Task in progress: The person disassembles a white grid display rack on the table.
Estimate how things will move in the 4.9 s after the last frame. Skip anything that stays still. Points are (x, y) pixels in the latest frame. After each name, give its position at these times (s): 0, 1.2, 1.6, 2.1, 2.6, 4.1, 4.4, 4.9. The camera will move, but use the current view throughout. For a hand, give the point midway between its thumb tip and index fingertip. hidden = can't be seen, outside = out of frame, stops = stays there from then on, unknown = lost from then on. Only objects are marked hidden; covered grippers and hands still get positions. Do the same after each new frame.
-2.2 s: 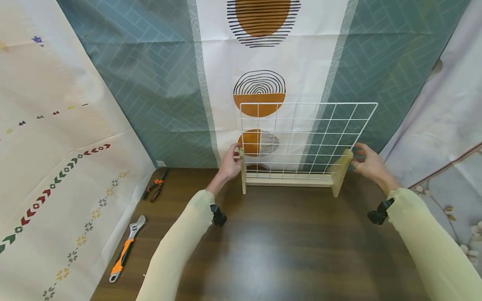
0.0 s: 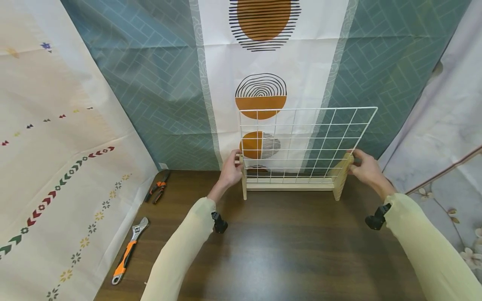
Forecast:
white wire grid panel: (297, 149) (295, 153) (294, 154) (294, 155) (292, 156) (288, 161) stops
wooden rack stand: (290, 185) (288, 188) (288, 189) (287, 190) (286, 192) (282, 196) stops
left hand: (240, 160) (238, 164) (237, 167) (236, 168) (234, 170) (229, 176) stops
right hand: (348, 159) (346, 161) (345, 162) (344, 162) (343, 163) (339, 166) stops

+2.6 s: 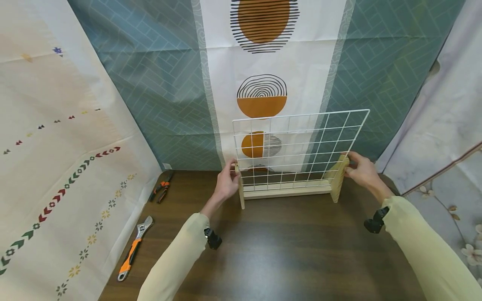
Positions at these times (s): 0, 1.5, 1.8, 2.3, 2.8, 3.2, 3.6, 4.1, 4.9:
white wire grid panel: (293, 156) (289, 160) (288, 161) (287, 162) (285, 163) (284, 164) (283, 165) (282, 166) (277, 168)
wooden rack stand: (287, 191) (283, 195) (283, 196) (282, 197) (280, 199) (280, 200) (279, 201) (278, 201) (275, 203)
left hand: (236, 169) (231, 175) (229, 176) (228, 177) (226, 179) (225, 181) (224, 182) (222, 183) (218, 186)
right hand: (343, 161) (339, 164) (338, 165) (338, 166) (336, 168) (336, 169) (335, 169) (334, 169) (329, 170)

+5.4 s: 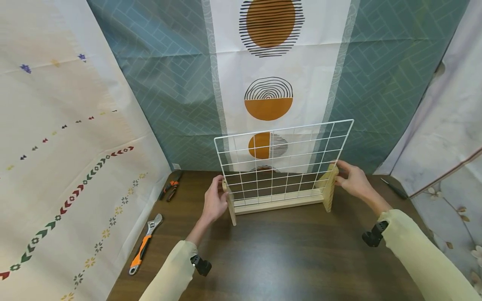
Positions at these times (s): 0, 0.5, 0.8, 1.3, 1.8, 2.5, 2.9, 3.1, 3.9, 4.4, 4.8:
white wire grid panel: (280, 168) (278, 169) (276, 170) (273, 170) stops
wooden rack stand: (279, 202) (276, 202) (275, 203) (273, 204) (271, 205) stops
left hand: (223, 186) (220, 187) (219, 188) (216, 189) (215, 191) stops
right hand: (332, 170) (330, 170) (328, 171) (325, 172) (324, 172) (322, 173) (307, 179) (285, 185) (266, 171) stops

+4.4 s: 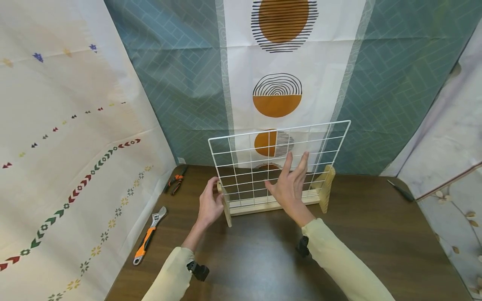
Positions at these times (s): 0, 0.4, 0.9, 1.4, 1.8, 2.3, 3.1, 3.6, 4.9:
white wire grid panel: (276, 169) (276, 169) (277, 167) (277, 164) (276, 160) (277, 154) (278, 147) (278, 142) (280, 127)
right hand: (274, 166) (274, 167) (274, 165) (273, 162) (273, 157) (274, 151) (276, 144) (276, 139) (280, 122)

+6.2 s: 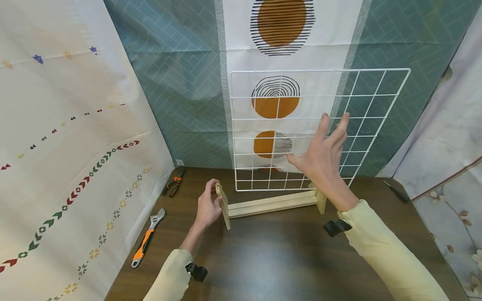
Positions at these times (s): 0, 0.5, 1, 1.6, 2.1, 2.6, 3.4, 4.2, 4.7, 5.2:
white wire grid panel: (304, 139) (312, 144) (316, 148) (317, 151) (320, 154) (322, 157) (321, 158) (320, 160) (321, 163) (322, 164)
wooden rack stand: (272, 204) (272, 205) (271, 205) (269, 205) (269, 205) (268, 205) (266, 205) (263, 205) stops
left hand: (216, 190) (216, 192) (215, 193) (213, 196) (212, 197) (210, 199) (209, 201) (207, 205) (205, 207) (205, 209)
right hand: (303, 135) (310, 140) (314, 144) (316, 147) (319, 150) (320, 153) (320, 154) (319, 156) stops

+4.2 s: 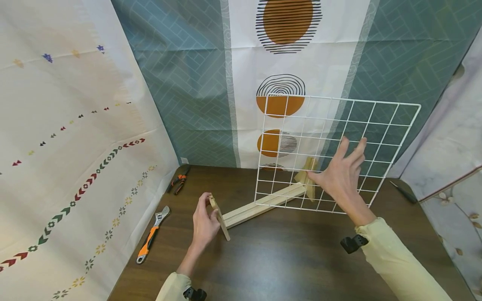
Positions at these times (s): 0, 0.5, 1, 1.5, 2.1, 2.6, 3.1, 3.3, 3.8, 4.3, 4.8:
white wire grid panel: (325, 160) (326, 162) (328, 164) (328, 165) (329, 165) (329, 167) stops
wooden rack stand: (267, 204) (266, 204) (264, 204) (261, 205) (259, 204) (257, 204) (255, 204) (254, 204) (253, 203) (251, 204) (249, 203)
left hand: (211, 203) (209, 205) (209, 207) (207, 209) (206, 212) (206, 214) (205, 217) (204, 217) (204, 218) stops
right hand: (324, 155) (325, 158) (326, 158) (326, 159) (327, 160) (328, 161) stops

